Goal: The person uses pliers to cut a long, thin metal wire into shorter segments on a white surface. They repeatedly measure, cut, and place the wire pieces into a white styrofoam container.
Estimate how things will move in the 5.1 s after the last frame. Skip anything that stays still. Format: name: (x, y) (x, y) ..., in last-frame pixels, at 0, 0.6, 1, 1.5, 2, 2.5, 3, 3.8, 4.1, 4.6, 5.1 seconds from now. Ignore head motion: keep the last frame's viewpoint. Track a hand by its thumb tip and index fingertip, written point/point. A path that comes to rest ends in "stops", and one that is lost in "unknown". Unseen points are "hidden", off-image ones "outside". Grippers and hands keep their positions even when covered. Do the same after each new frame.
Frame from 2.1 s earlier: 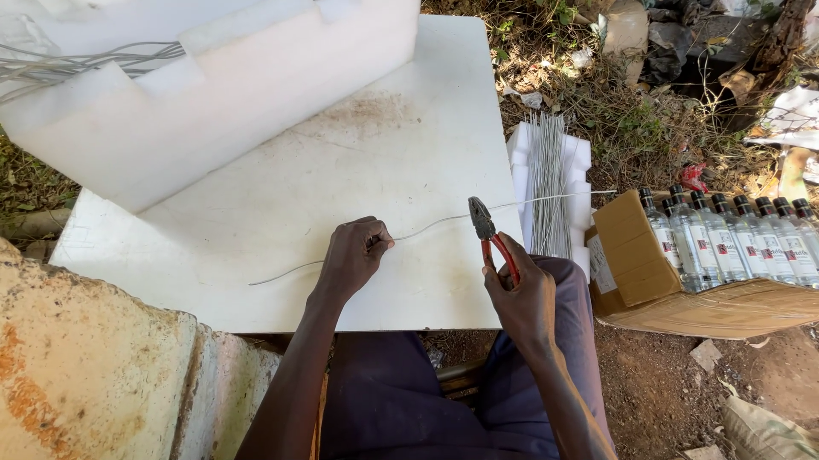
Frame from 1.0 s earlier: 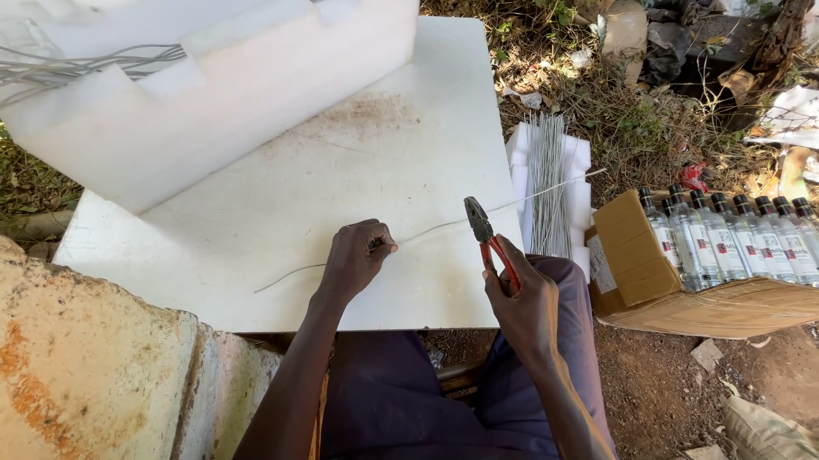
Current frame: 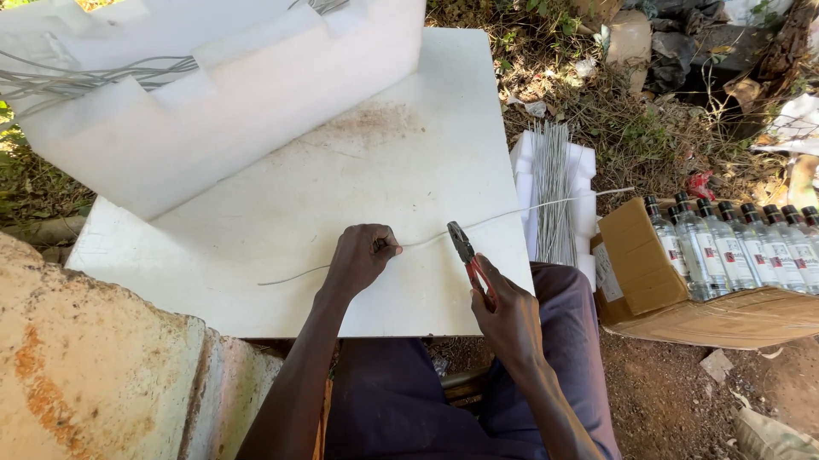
red-handled pliers: (470, 257) (486, 245) (482, 245) (498, 250) (531, 218) (522, 222) (501, 263) (502, 261) (496, 261) (486, 242) (489, 254)
long thin metal wire: (443, 233) (450, 229) (450, 230) (428, 232) (425, 232) (424, 232) (427, 234) (444, 238) (448, 235) (447, 232) (451, 222)
right hand: (476, 293)/(476, 256) (494, 276)/(492, 243) (487, 276)/(486, 241) (497, 281)/(513, 248) (524, 252)/(540, 225) (524, 255)/(529, 225) (502, 291)/(513, 264) (503, 294)/(517, 263) (497, 294)/(510, 260) (490, 275)/(491, 240) (488, 284)/(502, 256)

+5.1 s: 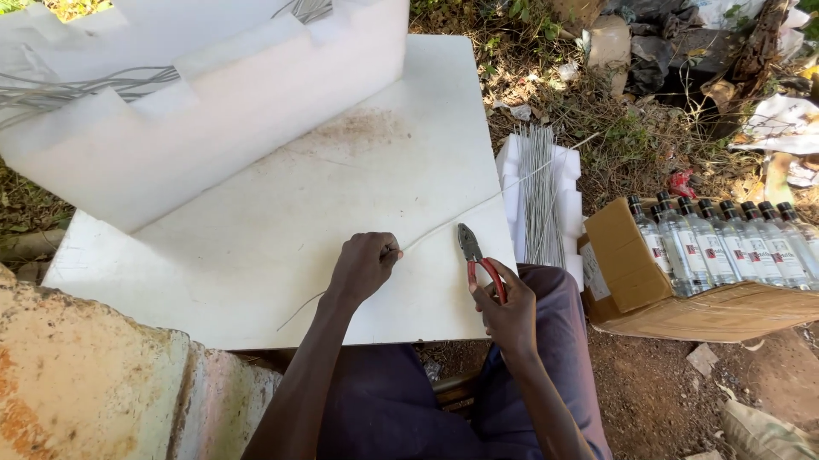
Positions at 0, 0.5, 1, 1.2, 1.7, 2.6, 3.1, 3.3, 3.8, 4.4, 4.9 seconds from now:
red-handled pliers: (475, 258) (476, 266) (485, 269) (479, 258) (458, 258) (438, 260) (429, 269) (431, 270) (443, 276) (468, 279) (471, 255)
long thin metal wire: (436, 227) (437, 242) (449, 234) (445, 236) (444, 236) (445, 236) (448, 233) (447, 232) (456, 238) (442, 249) (443, 256)
left hand: (392, 256)/(395, 261) (368, 277)/(368, 269) (367, 275)/(367, 283) (364, 276)/(366, 285) (366, 274)/(363, 287) (367, 276)/(362, 289) (365, 276)/(361, 290) (366, 277)/(363, 288) (363, 279)/(366, 287) (367, 283)/(368, 290) (369, 283)/(368, 292)
right hand: (474, 287)/(487, 260) (478, 294)/(488, 265) (485, 297)/(497, 269) (481, 293)/(496, 259) (465, 293)/(463, 257) (450, 293)/(445, 262) (445, 303)/(433, 266) (443, 305)/(439, 264) (443, 315)/(455, 278) (486, 294)/(468, 255) (481, 289)/(468, 237)

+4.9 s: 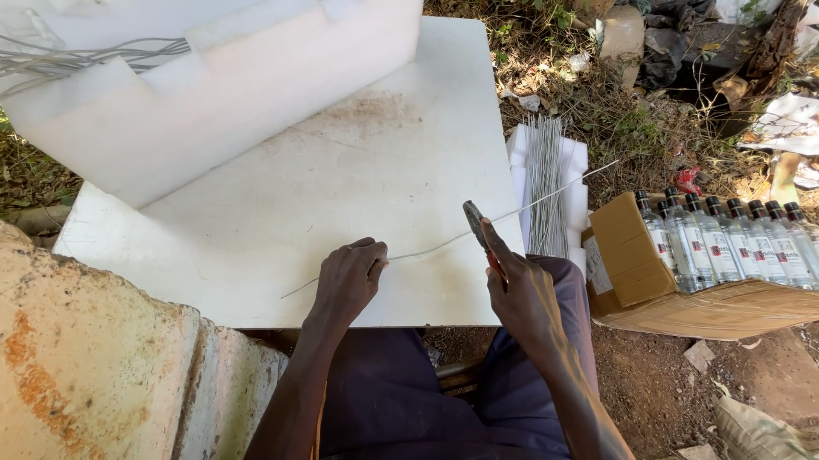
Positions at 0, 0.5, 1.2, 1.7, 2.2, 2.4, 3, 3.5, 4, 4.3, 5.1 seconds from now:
red-handled pliers: (484, 238) (473, 252) (479, 259) (539, 211) (519, 221) (518, 230) (496, 268) (498, 270) (493, 271) (479, 239) (465, 259)
long thin metal wire: (454, 239) (455, 239) (461, 245) (438, 245) (430, 247) (432, 242) (482, 213) (465, 230) (461, 231) (459, 230) (471, 219)
left hand: (379, 263)/(378, 272) (382, 261)/(384, 270) (387, 274)/(388, 284) (372, 277)/(377, 284) (372, 281)/(378, 283) (370, 282)/(379, 282) (414, 274)/(424, 258) (400, 274)/(402, 275) (389, 282)/(395, 278) (389, 276)/(393, 268) (391, 272)/(394, 273)
right hand: (492, 272)/(481, 220) (489, 281)/(469, 239) (492, 289)/(477, 240) (543, 238)/(537, 190) (529, 244)/(514, 208) (519, 256)/(516, 210) (494, 293)/(496, 248) (495, 294)/(497, 250) (490, 295)/(493, 252) (487, 273)/(483, 225) (475, 282)/(458, 238)

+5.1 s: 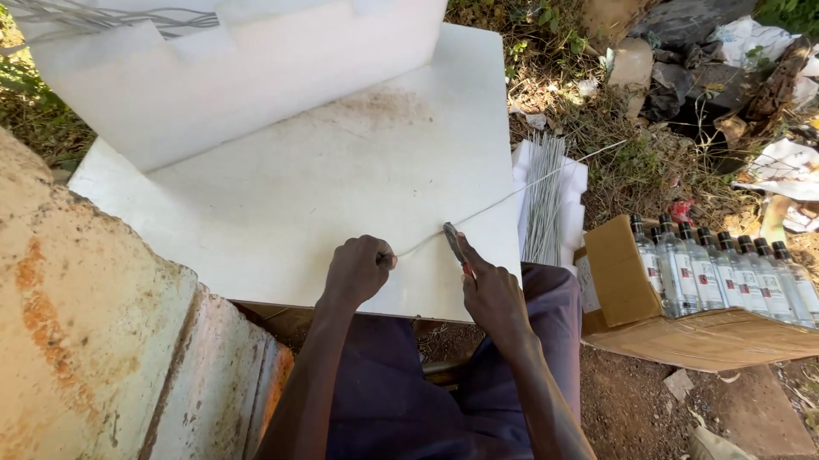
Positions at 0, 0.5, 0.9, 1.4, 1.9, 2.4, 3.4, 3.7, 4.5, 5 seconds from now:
red-handled pliers: (461, 253) (458, 240) (450, 238) (450, 243) (453, 254) (457, 253) (467, 252) (467, 253) (474, 240) (460, 241)
long thin metal wire: (470, 216) (469, 217) (473, 216) (483, 210) (481, 211) (486, 208) (467, 205) (475, 208) (482, 198) (491, 186)
left hand: (386, 261)/(390, 261) (380, 260)/(384, 270) (382, 258)/(385, 266) (382, 256)/(385, 259) (381, 256)/(383, 266) (387, 260)/(385, 271) (391, 262)/(393, 263) (396, 258)/(399, 258) (392, 254)/(397, 262) (392, 240)/(393, 243)
right hand: (468, 276)/(455, 232) (467, 267)/(456, 219) (454, 263)/(443, 233) (458, 273)/(447, 227) (459, 280)/(454, 236) (465, 278)/(457, 234) (471, 281)/(471, 236) (471, 279)/(472, 235) (478, 266)/(480, 224) (466, 264)/(462, 224)

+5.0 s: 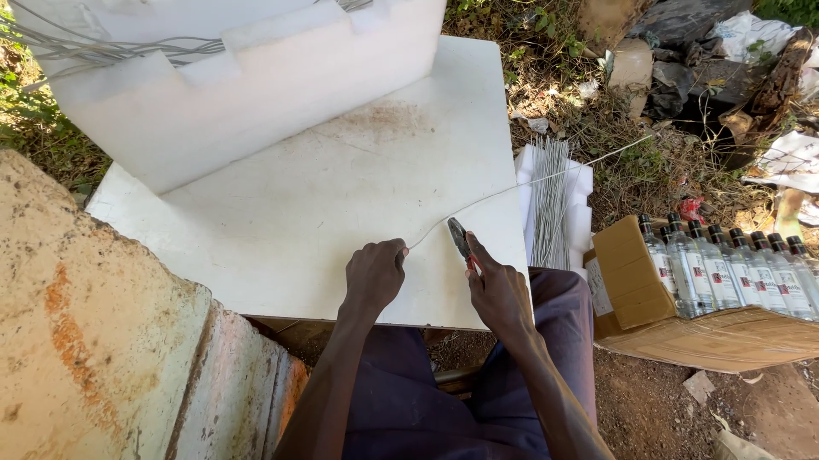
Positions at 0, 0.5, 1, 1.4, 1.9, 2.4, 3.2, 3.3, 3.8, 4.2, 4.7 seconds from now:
red-handled pliers: (466, 250) (463, 249) (459, 230) (446, 222) (457, 223) (480, 252) (481, 251) (482, 250) (481, 252) (451, 242) (433, 253)
long thin metal wire: (494, 194) (488, 182) (473, 175) (473, 170) (474, 170) (472, 182) (468, 207) (469, 208) (475, 204) stops
left hand: (398, 252)/(400, 254) (393, 247)/(395, 247) (388, 247)/(394, 252) (390, 248)/(396, 250) (390, 256)/(396, 256) (397, 253)/(406, 266) (397, 272)/(402, 282) (396, 275)/(401, 284) (385, 266)/(389, 271) (388, 269)/(390, 268) (390, 269)/(391, 263)
right hand: (472, 273)/(467, 233) (470, 272)/(465, 232) (466, 250)/(458, 212) (459, 240)/(445, 210) (460, 244)/(459, 205) (476, 272)/(482, 238) (479, 273)/(485, 238) (480, 273)/(487, 237) (478, 274)/(485, 238) (457, 269)/(449, 226) (449, 283)/(431, 243)

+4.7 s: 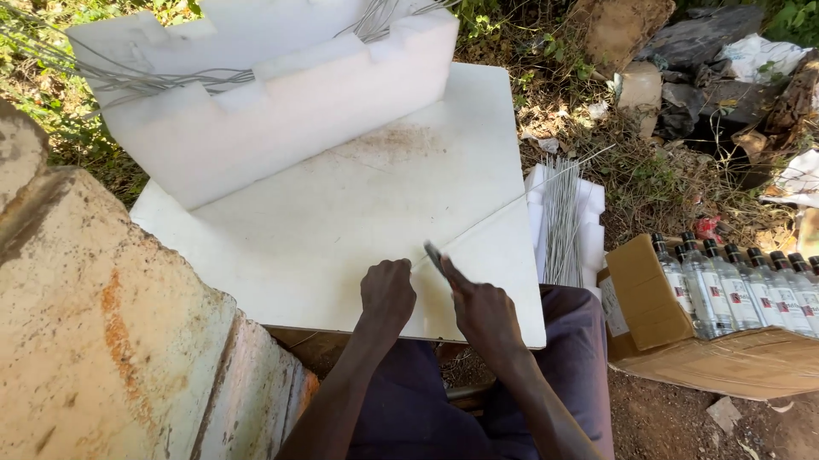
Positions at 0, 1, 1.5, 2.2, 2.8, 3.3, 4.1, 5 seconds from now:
red-handled pliers: (443, 266) (454, 275) (447, 277) (443, 277) (445, 282) (452, 284) (466, 284) (454, 289)
long thin metal wire: (486, 218) (473, 238) (477, 240) (492, 231) (481, 236) (495, 239) (512, 242) (514, 256)
left hand: (401, 282)/(403, 276) (373, 296)/(371, 303) (379, 298)/(378, 305) (382, 296)/(380, 303) (381, 295)/(378, 299) (380, 294)/(380, 299) (386, 290)/(385, 293) (383, 291)/(384, 289)
right hand: (458, 295)/(441, 257) (462, 300)/(454, 260) (456, 300)/(448, 260) (451, 302)/(440, 263) (455, 307)/(447, 268) (463, 312)/(455, 272) (472, 310)/(467, 270) (464, 315)/(458, 275)

